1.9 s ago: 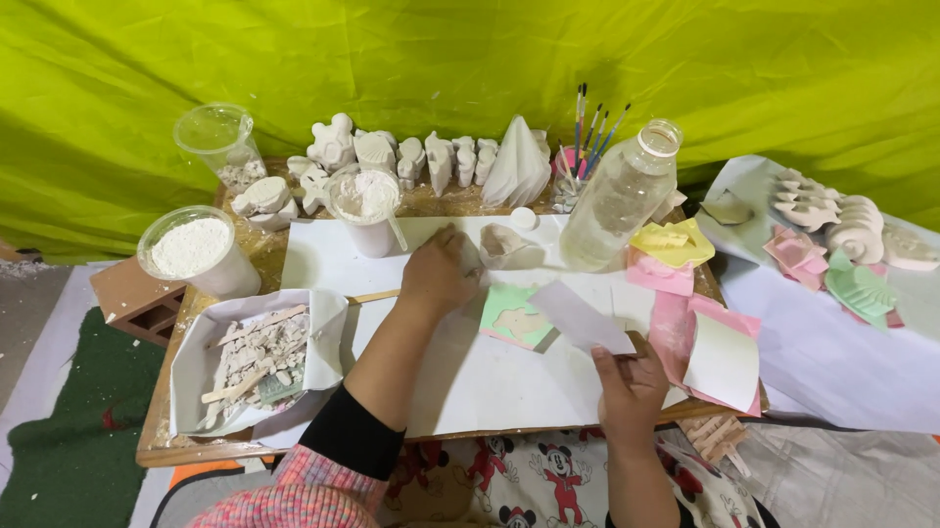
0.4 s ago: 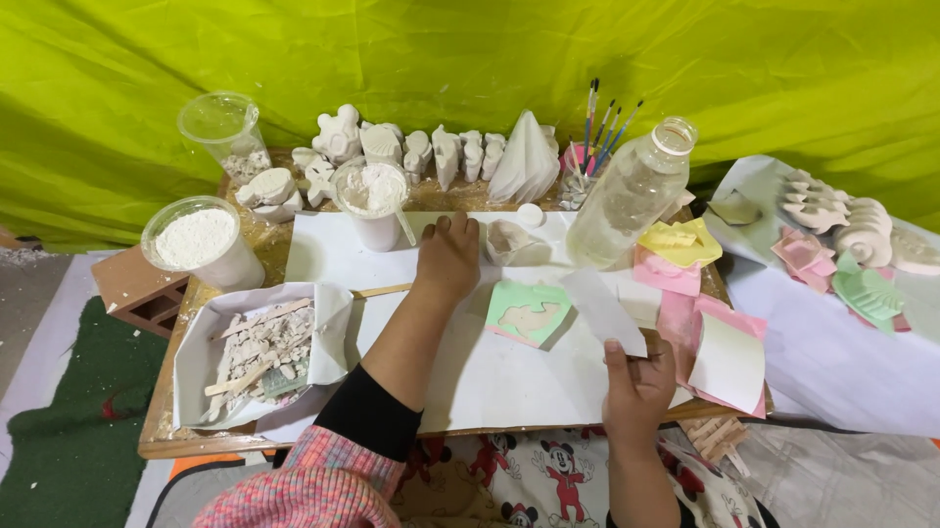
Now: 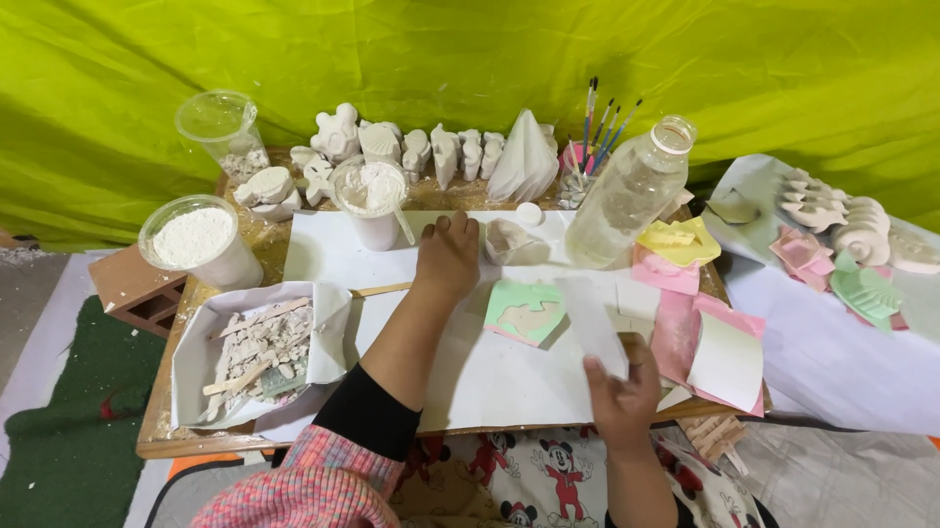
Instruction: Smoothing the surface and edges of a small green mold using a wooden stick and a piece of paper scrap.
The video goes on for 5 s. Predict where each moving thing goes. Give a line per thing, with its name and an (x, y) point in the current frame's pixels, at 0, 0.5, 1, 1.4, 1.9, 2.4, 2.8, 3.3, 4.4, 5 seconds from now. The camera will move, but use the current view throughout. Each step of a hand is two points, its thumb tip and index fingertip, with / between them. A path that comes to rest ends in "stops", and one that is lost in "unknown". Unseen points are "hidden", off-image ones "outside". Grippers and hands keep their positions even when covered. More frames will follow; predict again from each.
white paper scrap: (593, 326) (582, 325) (563, 349) (582, 322) (549, 357) (582, 323) (544, 352) (591, 315) (568, 333) (550, 352)
left hand: (461, 256)/(465, 239) (460, 257)/(465, 238) (482, 263)/(465, 227) (482, 278)/(471, 270) (491, 283)/(476, 299) (497, 297)/(488, 283) (496, 298)/(498, 280) stops
right hand: (591, 358)/(607, 342) (590, 357)/(602, 350) (593, 357)/(606, 342) (596, 352)/(606, 348) (581, 359)/(595, 358) (586, 354)/(597, 347) (580, 358)/(591, 351) (592, 352)/(610, 334) (590, 355)/(604, 342) (578, 363)/(589, 357)

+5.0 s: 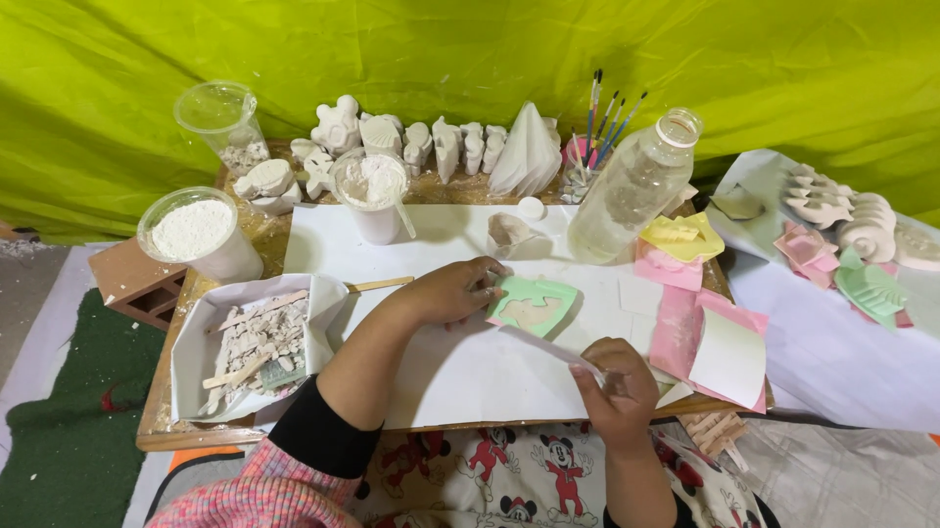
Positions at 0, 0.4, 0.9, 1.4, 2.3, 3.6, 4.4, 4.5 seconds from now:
white paper scrap: (552, 349) (580, 317) (551, 359) (574, 346) (584, 329) (557, 359) (568, 351) (553, 363)
right hand: (581, 360)/(592, 355) (589, 354)/(603, 350) (584, 360)/(597, 351) (595, 363)/(612, 368) (592, 358)/(606, 357) (588, 358)/(602, 362) stops

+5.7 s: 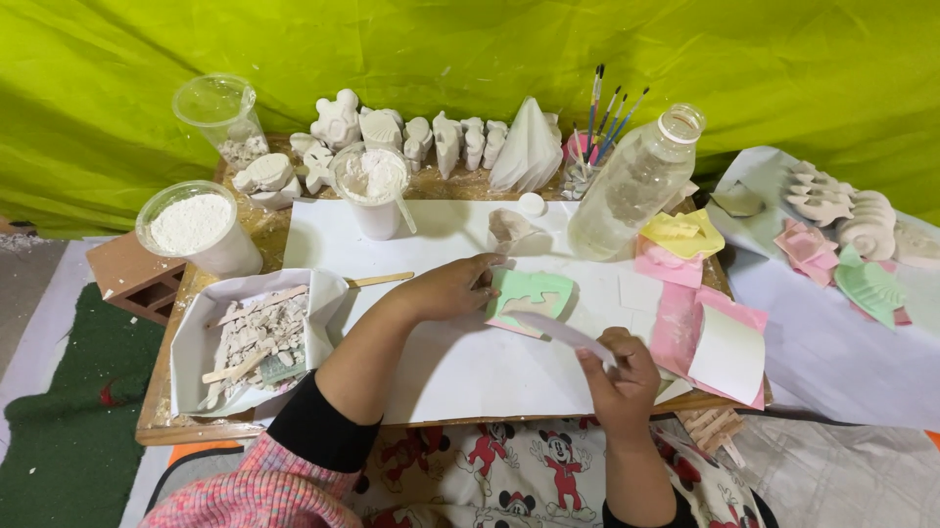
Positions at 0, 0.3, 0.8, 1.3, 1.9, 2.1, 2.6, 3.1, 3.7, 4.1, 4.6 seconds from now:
white paper scrap: (561, 333) (567, 329) (545, 357) (551, 354) (554, 353) (576, 317) (563, 332) (557, 353) (553, 354) (571, 320) (554, 349)

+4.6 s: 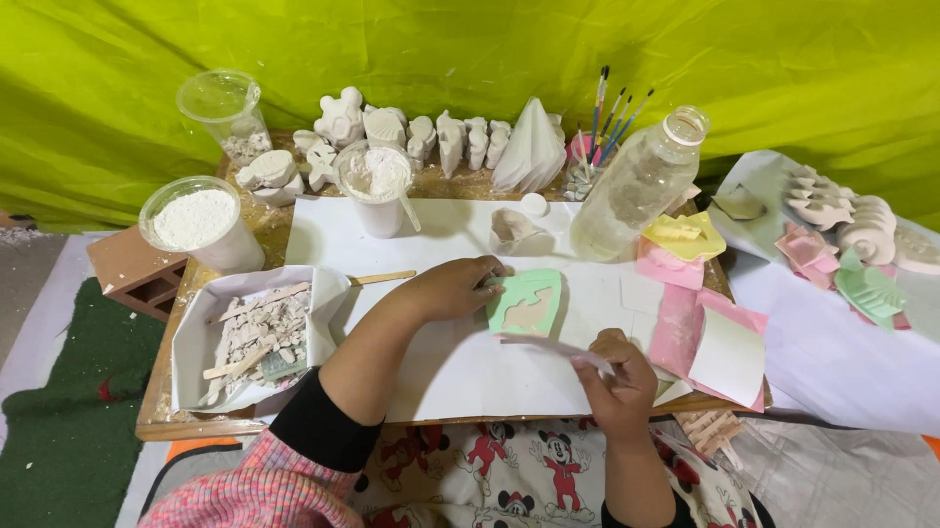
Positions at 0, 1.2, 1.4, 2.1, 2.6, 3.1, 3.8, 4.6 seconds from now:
white paper scrap: (557, 349) (563, 328) (537, 363) (566, 318) (545, 348) (588, 282) (591, 329) (578, 325)
left hand: (499, 288)/(505, 278) (499, 289)/(505, 279) (499, 289)/(505, 278) (498, 288)/(503, 279) (497, 288)/(504, 278) (494, 288)/(498, 279) (495, 284)/(495, 280) (498, 284)/(489, 289)
right hand: (577, 358)/(591, 362) (579, 352)/(595, 361) (572, 357)/(584, 362) (579, 351)/(594, 358) (576, 354)/(589, 360) (612, 301)/(626, 303) (619, 314)/(637, 320) (617, 319)/(635, 332)

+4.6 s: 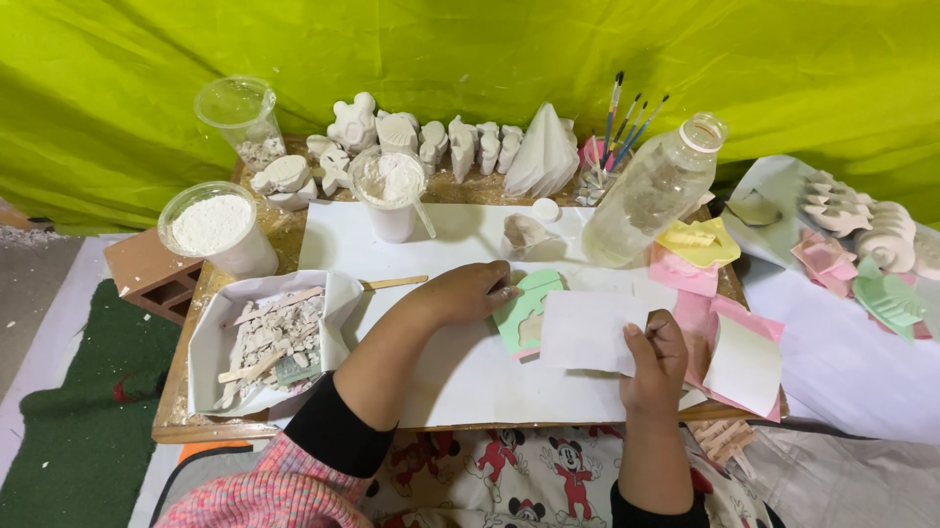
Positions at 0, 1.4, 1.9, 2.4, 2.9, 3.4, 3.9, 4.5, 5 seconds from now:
white paper scrap: (592, 331) (620, 324) (576, 371) (569, 371) (594, 330) (557, 381) (560, 369) (560, 364) (585, 328)
right hand: (632, 326)/(651, 338) (635, 365)/(647, 369) (610, 381)/(619, 388) (607, 384)/(618, 387) (611, 376)/(620, 374) (598, 382)/(611, 383) (597, 379)/(609, 381) (599, 378)/(613, 386) (601, 371)/(623, 382)

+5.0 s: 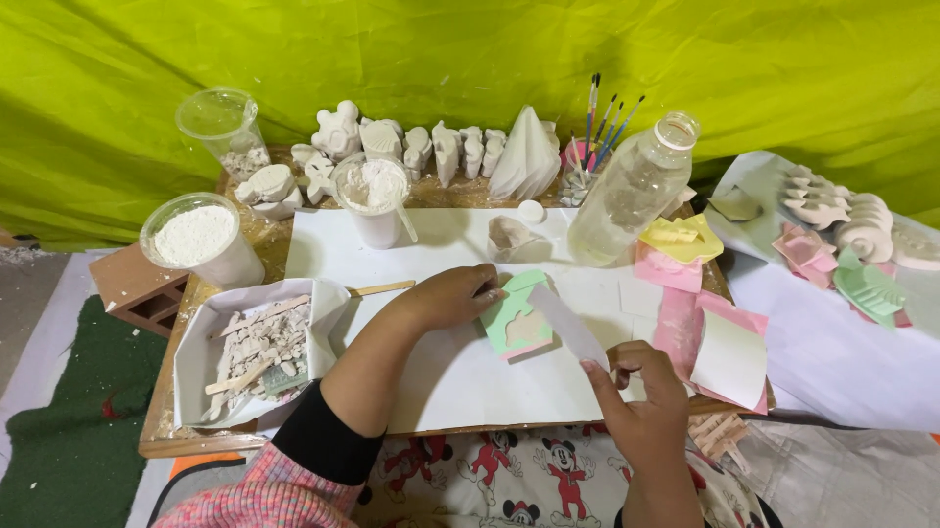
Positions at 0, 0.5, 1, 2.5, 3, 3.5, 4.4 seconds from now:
white paper scrap: (568, 326) (576, 323) (562, 341) (578, 348) (591, 334) (582, 386) (553, 377)
left hand: (500, 293)/(484, 300) (500, 293)/(485, 300) (499, 293)/(485, 299) (493, 290)/(498, 292) (499, 290)/(492, 301) (500, 291)/(505, 282) (492, 288)/(503, 284)
right hand: (585, 368)/(606, 378) (593, 366)/(612, 371) (590, 367)/(609, 375) (611, 374)/(626, 371) (611, 373)/(626, 372) (607, 378)/(619, 377) (585, 379)/(600, 379)

